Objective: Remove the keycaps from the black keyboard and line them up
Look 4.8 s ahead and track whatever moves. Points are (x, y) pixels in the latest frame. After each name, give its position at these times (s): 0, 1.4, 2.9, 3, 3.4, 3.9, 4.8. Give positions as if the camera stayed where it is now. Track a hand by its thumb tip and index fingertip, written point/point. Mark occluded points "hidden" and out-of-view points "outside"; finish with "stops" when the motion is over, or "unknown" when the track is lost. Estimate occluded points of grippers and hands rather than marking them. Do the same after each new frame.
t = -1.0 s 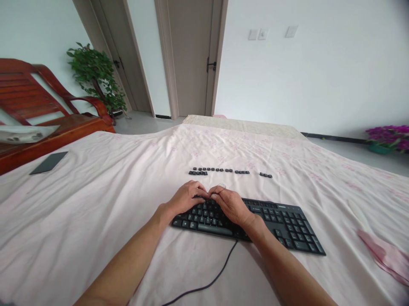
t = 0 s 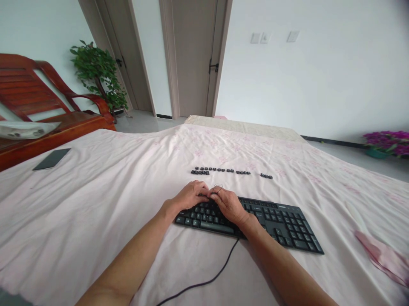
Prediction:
wire keycap puller: (213, 192) (232, 187) (238, 184) stops
left hand: (210, 200)/(211, 199) (214, 199)/(216, 194) (211, 173)/(212, 171) (211, 173)/(212, 171) (211, 173)/(212, 171) (213, 173)/(213, 172) (210, 174)/(210, 172)
right hand: (212, 195)/(209, 198) (234, 185)/(227, 185) (242, 181)/(235, 182) stops

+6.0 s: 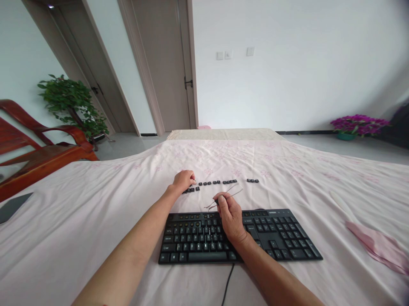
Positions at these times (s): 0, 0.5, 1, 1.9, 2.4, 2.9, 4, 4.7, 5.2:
wire keycap puller: (221, 199) (220, 199) (220, 199) (204, 231) stops
left hand: (195, 182)/(194, 180) (191, 179)/(190, 180) (190, 183)/(189, 184) (158, 195)/(160, 195) stops
right hand: (221, 197)/(215, 199) (221, 197)/(215, 199) (220, 197)/(214, 199) (203, 191)/(194, 193) (193, 181)/(191, 179) (197, 183)/(194, 182) (190, 183)/(189, 183) (191, 184)/(189, 184) (193, 179)/(190, 181)

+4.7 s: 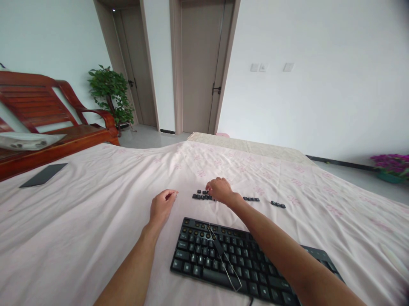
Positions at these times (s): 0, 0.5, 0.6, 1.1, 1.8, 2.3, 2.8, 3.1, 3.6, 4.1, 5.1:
wire keycap puller: (219, 247) (219, 247) (219, 247) (219, 251) (242, 220) (233, 225) (234, 226) (229, 228) hidden hidden (231, 230)
left hand: (176, 194)/(177, 193) (176, 194)/(177, 193) (176, 194)/(177, 193) (176, 195)/(177, 193) (176, 197)/(177, 195) (202, 211)/(205, 211) (216, 227)/(221, 228) (219, 232)/(223, 233) (221, 239)/(220, 240) (225, 241)/(225, 238) (224, 239)/(224, 235)
right hand: (211, 192)/(208, 191) (214, 187)/(210, 188) (215, 187)/(211, 188) (228, 268)/(230, 269) (249, 227)/(246, 227) (241, 223)/(233, 227) (239, 225)/(233, 235) (231, 228)/(227, 238) (228, 233)/(225, 243) (224, 235)/(221, 237) (237, 229)/(230, 235)

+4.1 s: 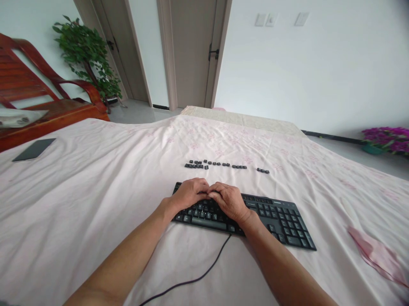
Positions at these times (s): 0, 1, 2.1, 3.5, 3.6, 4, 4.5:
wire keycap puller: hidden (219, 191) (231, 180) (230, 181) (230, 181) (230, 182) (225, 184)
black keycap: hidden (212, 192) (208, 186) (212, 166) stops
left hand: (211, 197)/(212, 195) (211, 196)/(211, 193) (208, 189)/(211, 186) (213, 169)/(213, 166) (213, 169)/(213, 166) (213, 169)/(212, 165) (207, 184)/(208, 185)
right hand: (210, 192)/(208, 194) (221, 187)/(215, 191) (236, 176)/(228, 180) (238, 176)/(229, 180) (238, 176)/(230, 180) (238, 176)/(230, 180) (226, 182)/(220, 187)

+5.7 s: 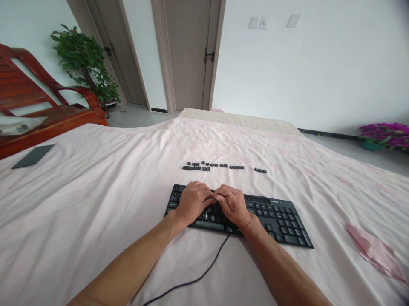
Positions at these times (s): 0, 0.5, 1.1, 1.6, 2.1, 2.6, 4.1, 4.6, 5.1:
black keycap: hidden hidden (210, 185) (217, 171) (217, 173) (217, 175) (218, 175) (217, 172) (215, 168)
left hand: (216, 200)/(213, 199) (214, 202)/(213, 197) (212, 188)/(212, 184) (217, 171)/(217, 171) (218, 178)/(219, 176) (217, 176)/(217, 176) (218, 178)/(215, 180) (216, 173)/(218, 171) (214, 170)/(218, 164)
right hand: (215, 195)/(212, 198) (220, 190)/(215, 195) (243, 179)/(235, 180) (241, 178)/(233, 181) (242, 177)/(234, 181) (241, 178)/(233, 181) stops

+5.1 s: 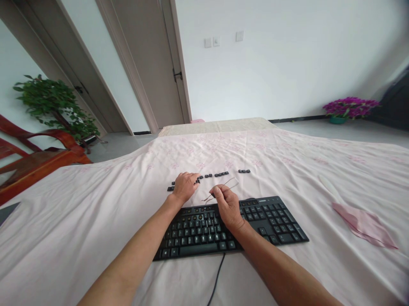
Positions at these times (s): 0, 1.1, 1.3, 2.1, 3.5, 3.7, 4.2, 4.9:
wire keycap puller: (217, 192) (210, 198) (209, 201) (206, 210) (212, 203) (215, 196) (216, 193) (217, 193)
left hand: (198, 183)/(201, 176) (191, 205)/(194, 202) (195, 213)/(198, 210) (203, 216)/(202, 212) (203, 215)/(204, 210) (204, 213)/(204, 209) (206, 213)/(206, 204) (207, 211)/(207, 206)
right hand: (216, 188)/(211, 193) (206, 195)/(203, 203) (204, 201)/(203, 208) (201, 211)/(202, 217) (209, 199)/(206, 204) (213, 193)/(210, 198) (214, 190)/(211, 195) (216, 188)/(213, 193)

